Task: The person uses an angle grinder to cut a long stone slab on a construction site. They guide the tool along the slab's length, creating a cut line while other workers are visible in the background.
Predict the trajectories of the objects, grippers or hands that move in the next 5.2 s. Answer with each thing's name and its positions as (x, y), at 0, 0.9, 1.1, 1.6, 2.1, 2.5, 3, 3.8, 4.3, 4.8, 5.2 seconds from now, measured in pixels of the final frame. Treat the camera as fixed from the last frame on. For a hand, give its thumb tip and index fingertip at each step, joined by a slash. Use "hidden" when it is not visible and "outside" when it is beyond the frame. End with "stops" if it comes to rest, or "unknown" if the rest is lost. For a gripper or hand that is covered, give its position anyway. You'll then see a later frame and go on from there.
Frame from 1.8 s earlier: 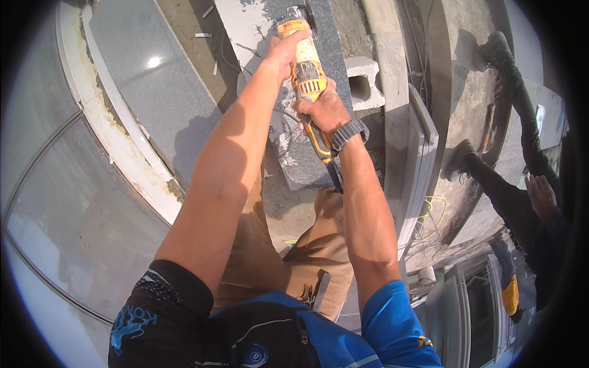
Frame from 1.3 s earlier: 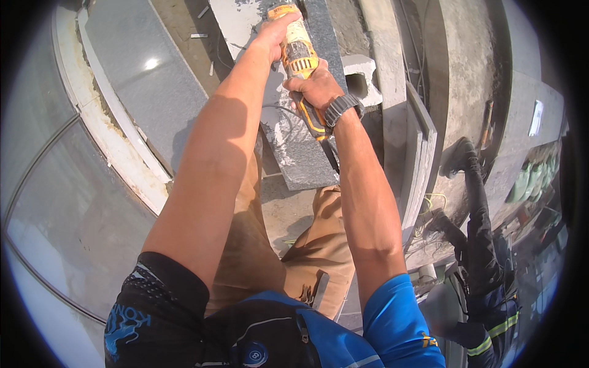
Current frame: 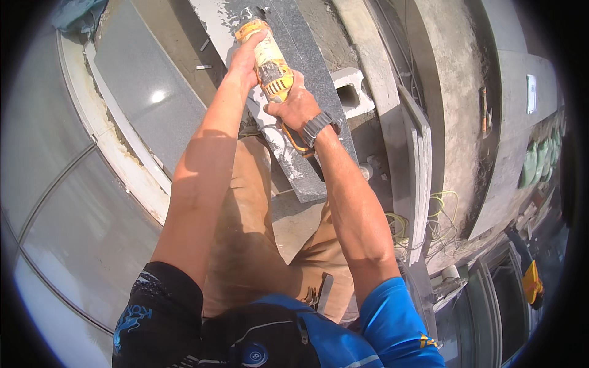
yellow angle grinder: (272, 75) (206, 232) (202, 230) (147, 238) (130, 329) (179, 356) (216, 361) (194, 362) (168, 353) (152, 332) outside
power cord with white and blue plug: (272, 127) (272, 127) (272, 127) (272, 127) (272, 127) (272, 127) (186, 143) (93, 258) hidden hidden (543, 128)
left hand: (261, 30)/(270, 35) (129, 228)/(153, 195) (116, 235)/(140, 200) (77, 241)/(83, 200) (108, 345)/(98, 326) outside/(159, 362) outside/(203, 367) outside/(172, 366) (154, 366)/(142, 355) (116, 340)/(106, 318) unknown
right hand: (267, 109)/(294, 74) (406, 257)/(409, 252) (385, 268)/(385, 264) (377, 265)/(375, 257) (409, 227)/(409, 217) (302, 220)/(309, 193) (153, 226)/(169, 227) outside/(118, 358) unknown

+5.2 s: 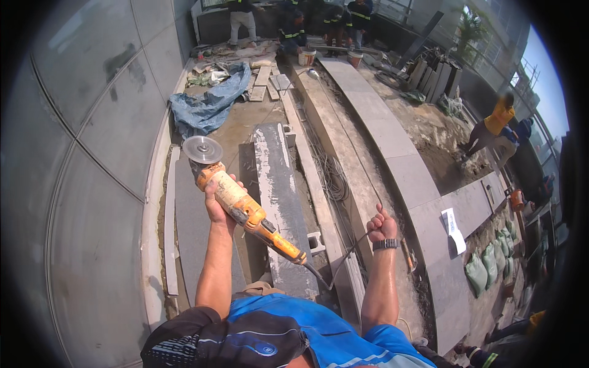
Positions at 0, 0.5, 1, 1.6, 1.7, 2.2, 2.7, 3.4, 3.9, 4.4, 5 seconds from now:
yellow angle grinder: (246, 211) (264, 233) (254, 238) (236, 245) (234, 246) (235, 251) (235, 250) (230, 250) (230, 251) (232, 248) (247, 245)
power cord with white and blue plug: (377, 204) (338, 216) (347, 222) (341, 232) (339, 232) (350, 222) (400, 210) (382, 211) (363, 223) (408, 180) (372, 234)
left hand: (209, 181)/(225, 174) (242, 201)/(259, 202) (227, 208)/(243, 204) (205, 220)/(220, 215) (203, 223)/(218, 217) (200, 228)/(216, 221) (201, 227)/(218, 220) (195, 229)/(210, 221) (197, 230)/(213, 223) (198, 225)/(214, 217) (216, 217)/(232, 212)
right hand: (384, 207)/(379, 205) (347, 233)/(340, 232) (352, 231)/(347, 232) (341, 244)/(340, 243) (340, 242)/(339, 241) (350, 233)/(349, 233) (408, 252)/(401, 248) (392, 228)/(382, 225) (365, 235)/(358, 234) (432, 213)/(427, 201) (372, 249)/(365, 247)

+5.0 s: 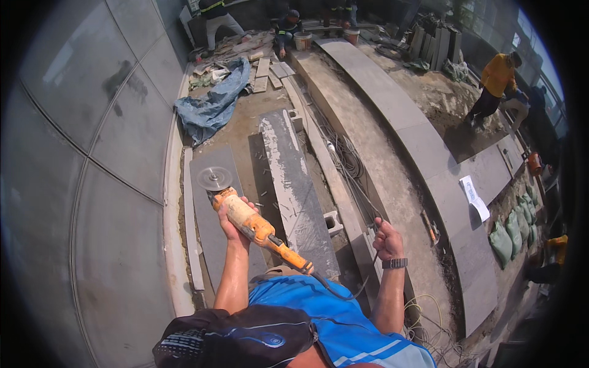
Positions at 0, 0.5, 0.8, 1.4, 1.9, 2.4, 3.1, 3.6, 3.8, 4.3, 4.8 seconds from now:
yellow angle grinder: (255, 227) (237, 241) (233, 240) (234, 236) (230, 236) (227, 239) (218, 234) (175, 235) (158, 251) (166, 236) (242, 198)
power cord with white and blue plug: (368, 201) (350, 194) (352, 192) (362, 194) (388, 241) (406, 235) (402, 257) (251, 152) (162, 149) (255, 216) (255, 216)
left hand: (222, 204)/(237, 198) (199, 225)/(215, 216) (197, 226)/(213, 216) (198, 219)/(216, 210) (197, 214)/(216, 206) (192, 217)/(211, 207) (179, 214)/(199, 205) (141, 231)/(153, 218) (125, 249)/(134, 237) (133, 230)/(141, 221) (222, 173)/(231, 170)
right hand: (384, 221)/(376, 219) (361, 206)/(355, 206) (365, 205)/(358, 205) (377, 219)/(372, 219) (401, 261)/(396, 259) (435, 240)/(428, 236) (445, 255)/(439, 251) (173, 57)/(171, 60) (107, 98)/(102, 106) (264, 117)/(269, 118) (309, 202)/(314, 203)

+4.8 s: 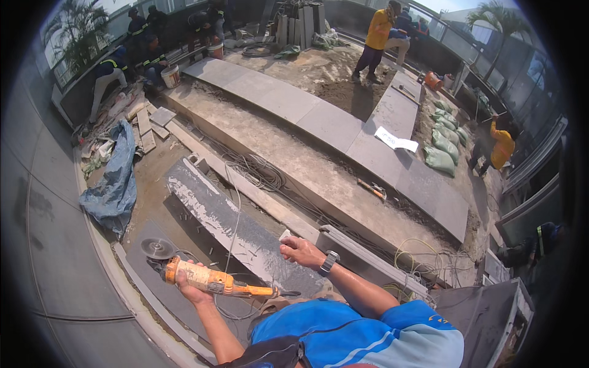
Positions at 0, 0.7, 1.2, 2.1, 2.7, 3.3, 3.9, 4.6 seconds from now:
yellow angle grinder: (214, 281) (299, 268) (308, 266) (275, 258) (268, 253) (268, 252) (264, 249) (264, 248)
left hand: (179, 270)/(183, 260) (284, 246)/(284, 244) (268, 254)/(270, 258) (258, 240)/(261, 245) unknown
right hand: (279, 247)/(280, 243) (308, 290)/(308, 259) (312, 284)/(314, 271) (278, 271)/(281, 261) (270, 265)/(273, 256) (269, 264)/(273, 256) (265, 260)/(269, 253) (264, 257)/(269, 251)

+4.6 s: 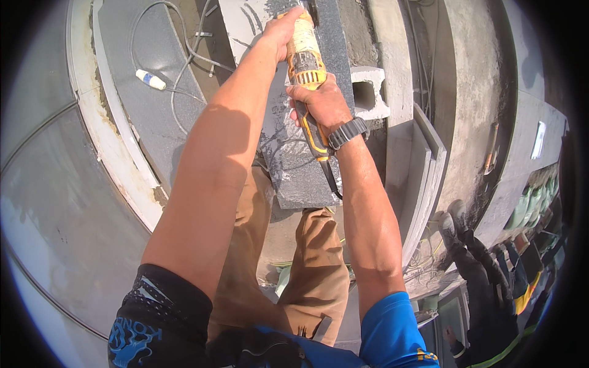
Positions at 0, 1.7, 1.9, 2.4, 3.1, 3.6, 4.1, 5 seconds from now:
yellow angle grinder: (306, 64) (306, 67) (305, 74) (308, 87) (309, 91) (312, 108) (314, 105) (309, 80)
left hand: (303, 9)/(307, 22) (305, 12)/(304, 26) (303, 17)/(304, 30) (306, 27)/(307, 39) (304, 28)/(309, 42) (311, 42)/(297, 53) (312, 42)/(296, 52) unknown
right hand: (288, 91)/(311, 83) (286, 97)/(308, 89) (287, 103)/(311, 95) (290, 115)/(312, 102) (291, 119)/(313, 107) (296, 135)/(316, 124) (296, 133)/(316, 121) (290, 107)/(306, 101)

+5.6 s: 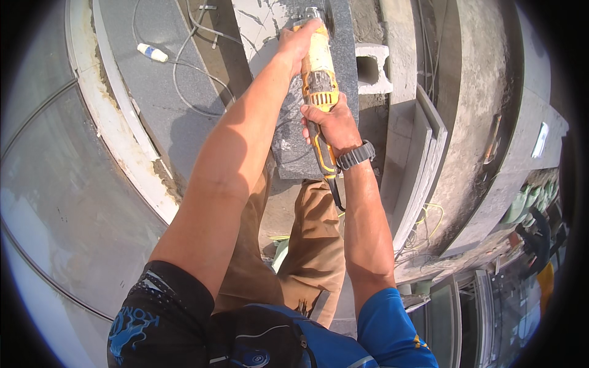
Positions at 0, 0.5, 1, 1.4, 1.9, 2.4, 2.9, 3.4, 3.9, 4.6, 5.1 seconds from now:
yellow angle grinder: (319, 81) (320, 84) (317, 68) (314, 45) (319, 80) (319, 79) (317, 70) (318, 57) (320, 74) (320, 93) (322, 95)
left hand: (319, 20)/(317, 33) (321, 23)/(307, 34) (320, 12)/(312, 22) outside/(311, 7) (317, 19)/(315, 31) (319, 18)/(319, 31) (318, 11)/(319, 24) (323, 1)/(323, 14) (322, 16)/(321, 29) (322, 31)/(320, 42) (319, 34)/(300, 44)
right hand: (301, 108)/(321, 97) (303, 111)/(321, 100) (298, 93)/(318, 84) (295, 71)/(316, 65) (301, 105)/(320, 95) (301, 106)/(320, 95) (300, 95)/(316, 86) (299, 83)/(318, 76) (301, 101)/(322, 92) (303, 120)/(320, 108) (303, 123)/(322, 111)

